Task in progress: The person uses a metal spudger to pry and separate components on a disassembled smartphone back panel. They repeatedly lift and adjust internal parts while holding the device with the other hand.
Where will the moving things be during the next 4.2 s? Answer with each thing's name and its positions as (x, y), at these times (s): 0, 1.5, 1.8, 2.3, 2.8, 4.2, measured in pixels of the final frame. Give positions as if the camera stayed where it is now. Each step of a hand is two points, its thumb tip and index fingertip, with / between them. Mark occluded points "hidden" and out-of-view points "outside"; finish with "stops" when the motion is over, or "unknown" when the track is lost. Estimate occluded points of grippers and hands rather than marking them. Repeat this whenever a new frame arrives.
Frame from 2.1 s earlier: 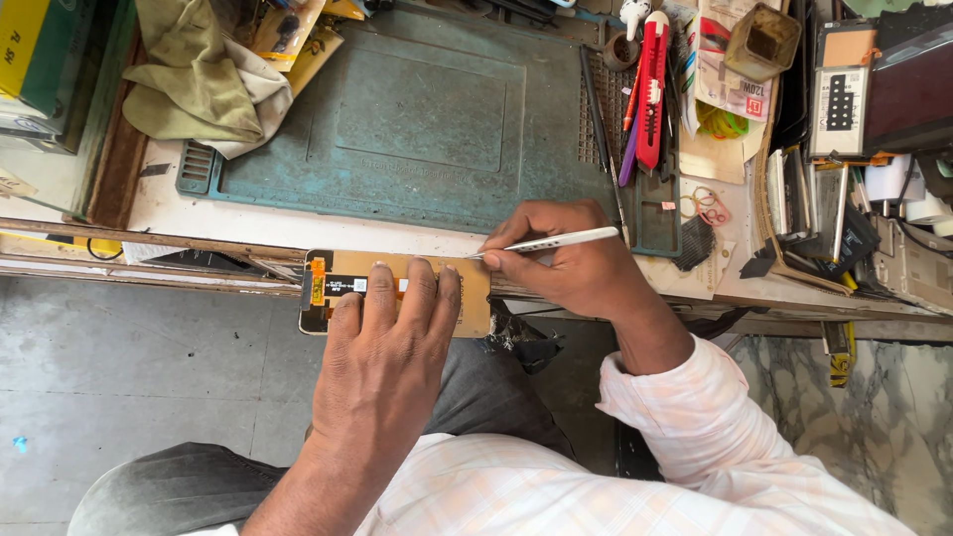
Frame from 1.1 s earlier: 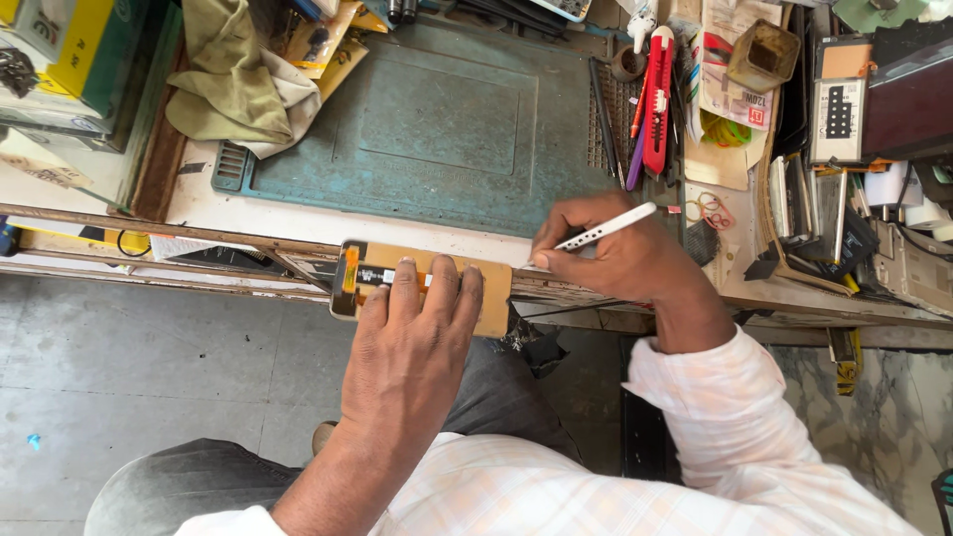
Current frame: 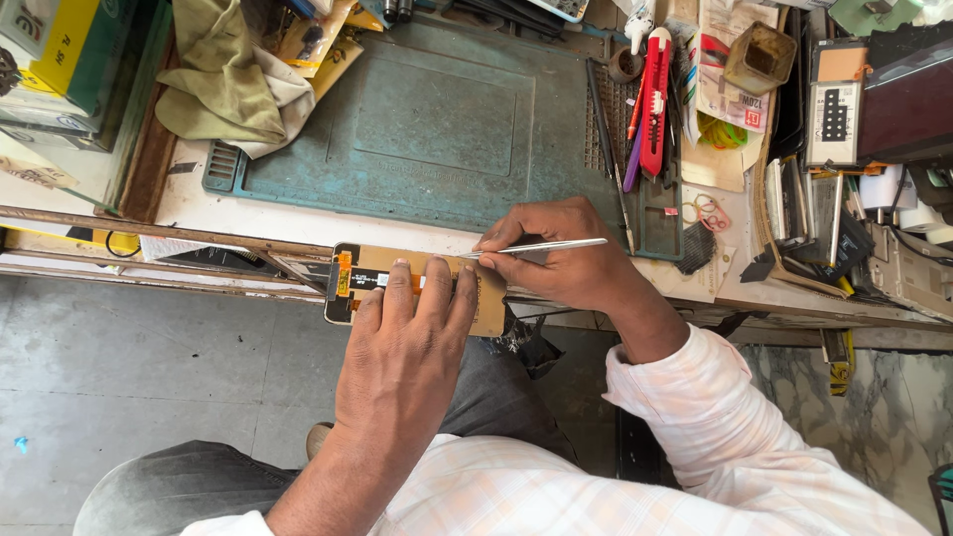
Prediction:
smartphone display panel with orange flex cable: (415, 290) (415, 291) (417, 285) (403, 301) (363, 371) (310, 471)
metal tweezers: (539, 247) (585, 230) (599, 246) (594, 273) (564, 311) (400, 380)
left hand: (449, 333)/(464, 260) (443, 333)/(461, 258) (433, 323)/(455, 257) (418, 335)/(441, 273) (327, 408)/(353, 350) (277, 509)/(296, 459)
right hand: (486, 260)/(496, 251) (527, 266)/(537, 259) (543, 260)/(553, 254) (541, 271)/(556, 260) (536, 304)/(539, 274) (379, 377)/(376, 359)

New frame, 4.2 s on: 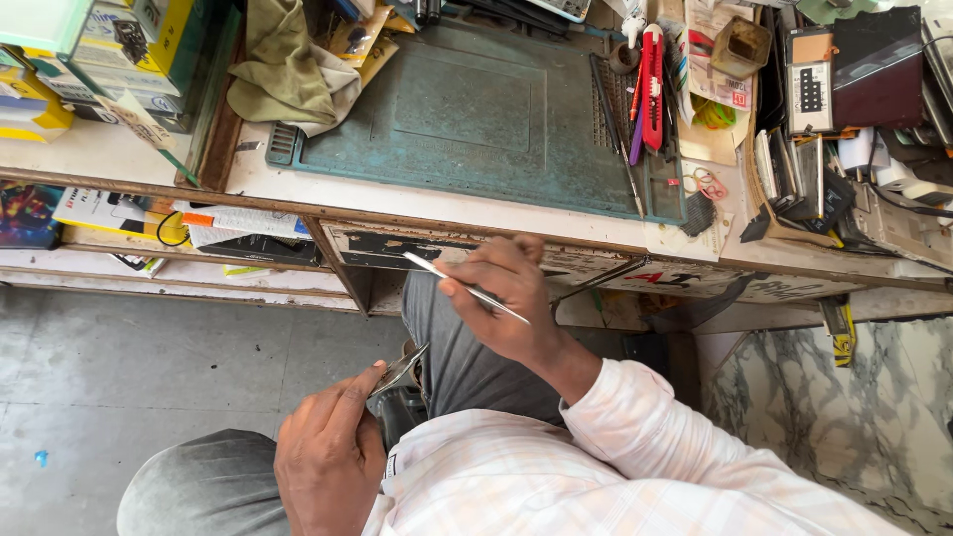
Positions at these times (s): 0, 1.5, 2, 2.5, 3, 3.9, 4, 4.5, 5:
smartphone display panel with orange flex cable: (387, 380) (368, 467) (388, 477) (390, 466) (375, 461) (375, 460) (375, 459) (376, 450) (435, 440)
metal tweezers: (468, 289) (472, 431) (460, 458) (456, 456) (456, 454) (453, 486) (453, 487) (456, 476) (505, 393)
left hand: (359, 414)/(377, 365) (318, 429)/(375, 381) (320, 442)/(418, 400) (316, 437)/(416, 392) (299, 442)/(391, 388) (309, 438)/(392, 393) (310, 435)/(390, 393) (311, 431)/(392, 387) (442, 371)/(471, 403)
right hand: (449, 286)/(447, 271) (431, 443)/(421, 426) (412, 469)/(401, 459) (412, 473)/(402, 460) (414, 468)/(402, 452) (411, 505)/(397, 498) (411, 507)/(397, 497) (412, 485)/(400, 479) (456, 399)/(451, 394)

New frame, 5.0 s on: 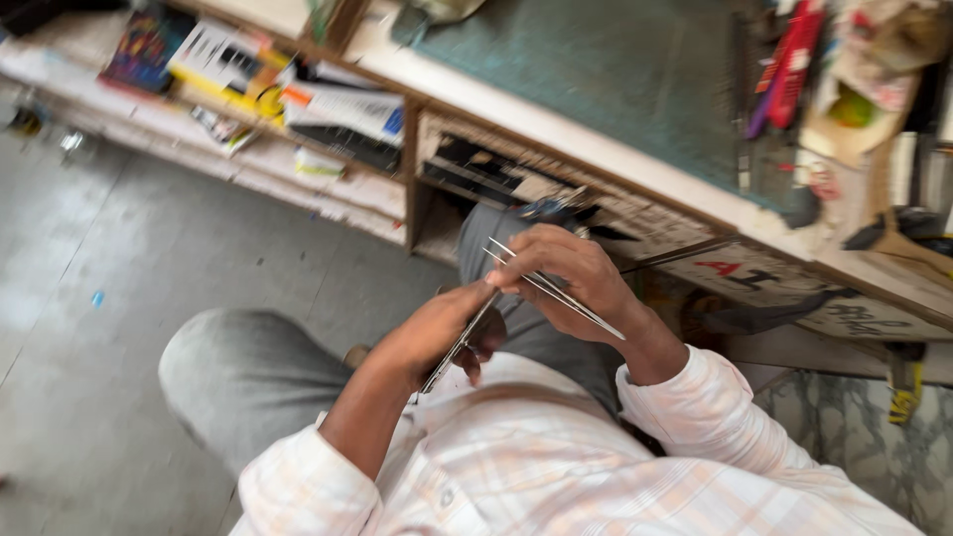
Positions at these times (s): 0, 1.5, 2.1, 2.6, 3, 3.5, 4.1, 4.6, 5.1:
smartphone display panel with orange flex cable: (465, 335) (588, 83) (594, 69) (581, 79) (585, 80) (577, 70) stops
metal tweezers: (554, 290) (676, 187) (689, 147) (689, 146) (693, 150) (656, 141) (644, 135) (645, 137) (637, 139)
left hand: (489, 269)/(506, 313) (657, 67)/(676, 32) (573, 120)/(604, 62) (579, 69)/(588, 24) (570, 93)/(569, 41) (566, 89)/(564, 34) stops
right hand: (501, 287)/(501, 274) (645, 159)/(643, 141) (660, 128)/(670, 102) (662, 129)/(668, 97) (648, 141)/(648, 109) (616, 135)/(625, 122) (604, 126)/(617, 120) stops

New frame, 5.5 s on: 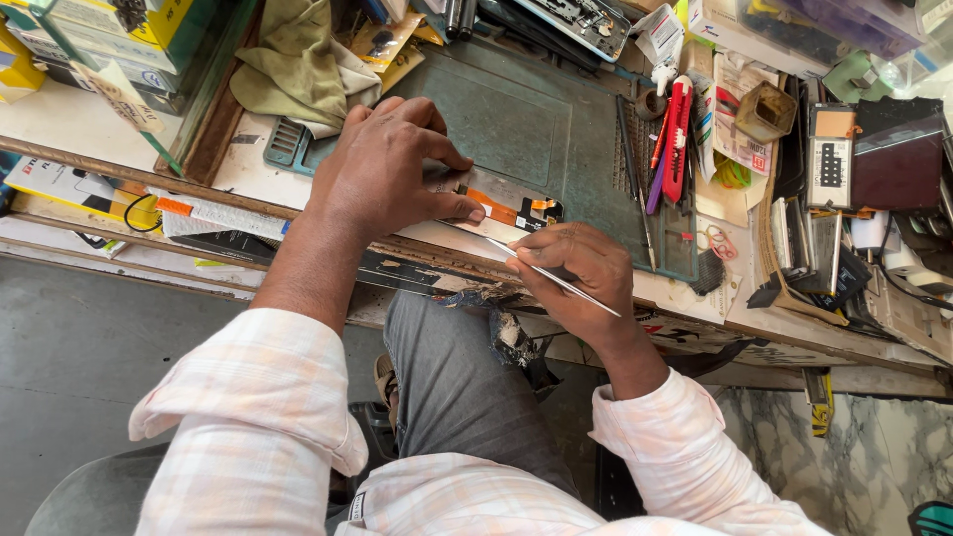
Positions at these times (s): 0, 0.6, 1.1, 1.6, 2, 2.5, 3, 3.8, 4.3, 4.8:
metal tweezers: (554, 277) (551, 280) (548, 280) (581, 290) (587, 291) (572, 287) (578, 285) (546, 276) (551, 278) (544, 281)
right hand: (511, 264)/(528, 262) (508, 262)/(530, 265) (507, 263)/(527, 265) (529, 264)/(555, 273) (535, 267)/(561, 274) (527, 267)/(547, 269) (527, 265)/(547, 269) (501, 261)/(520, 261) (502, 259)/(522, 261) (497, 261)/(512, 260)

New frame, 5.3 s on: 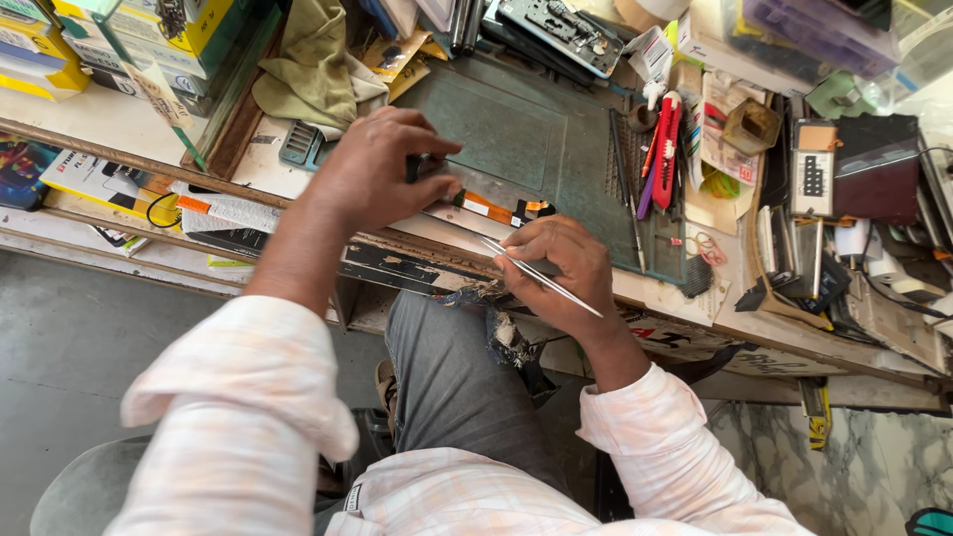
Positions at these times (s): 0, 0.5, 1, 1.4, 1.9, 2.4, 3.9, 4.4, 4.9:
smartphone display panel with orange flex cable: (476, 198) (467, 201) (462, 202) (461, 201) (460, 198) (455, 193) (448, 190) (445, 154) (458, 201)
metal tweezers: (542, 277) (549, 315) (458, 330) (469, 323) (530, 262) (520, 236) (488, 239) (503, 199) (554, 218)
left hand: (462, 186)/(460, 148) (434, 198)/(432, 161) (424, 189)/(421, 163) (423, 188)/(420, 163) (427, 196)/(417, 161) (430, 197)/(416, 159) (413, 193)/(410, 157) (394, 151)/(411, 117) (419, 194)/(438, 171)
right hand: (499, 258)/(517, 259) (509, 274)/(528, 279) (418, 316)/(433, 309) (427, 301)/(446, 289) (486, 258)/(497, 238) (470, 233)/(485, 227) (439, 224)/(459, 218) (458, 183)/(473, 178) (516, 214)/(521, 197)

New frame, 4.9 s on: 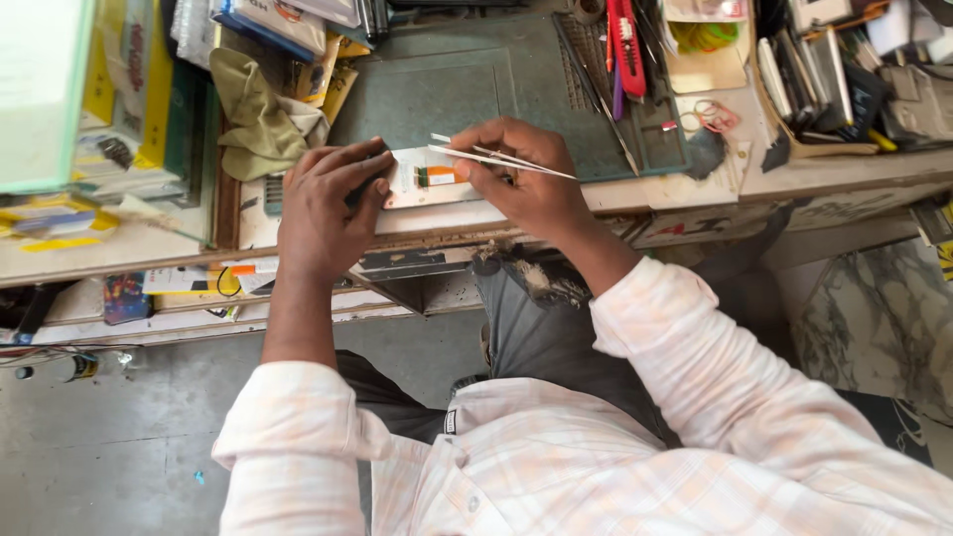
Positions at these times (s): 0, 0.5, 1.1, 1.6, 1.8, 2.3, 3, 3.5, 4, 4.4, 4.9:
smartphone display panel with orange flex cable: (420, 176) (420, 184) (417, 173) (412, 172) (412, 173) (411, 172) (412, 173) (411, 173) (390, 176) (381, 172) (382, 172)
metal tweezers: (503, 156) (550, 190) (552, 199) (527, 206) (527, 203) (523, 204) (531, 192) (529, 199) (494, 210) (429, 209) (418, 209)
left hand: (382, 185)/(390, 157) (371, 194)/(375, 166) (399, 186)/(374, 141) (395, 198)/(373, 149) (396, 198)/(373, 150) (396, 198)/(371, 149) (396, 196)/(373, 149) (398, 199)/(373, 151) (353, 185)/(349, 158) stops
right hand: (465, 169)/(465, 150) (513, 198)/(511, 182) (516, 204)/(515, 192) (492, 207)/(493, 196) (491, 206)/(491, 194) (490, 207)/(490, 196) (495, 203)/(493, 193) (493, 206)/(495, 196) (460, 213)/(456, 199) (398, 212)/(390, 199) (387, 214)/(378, 202)

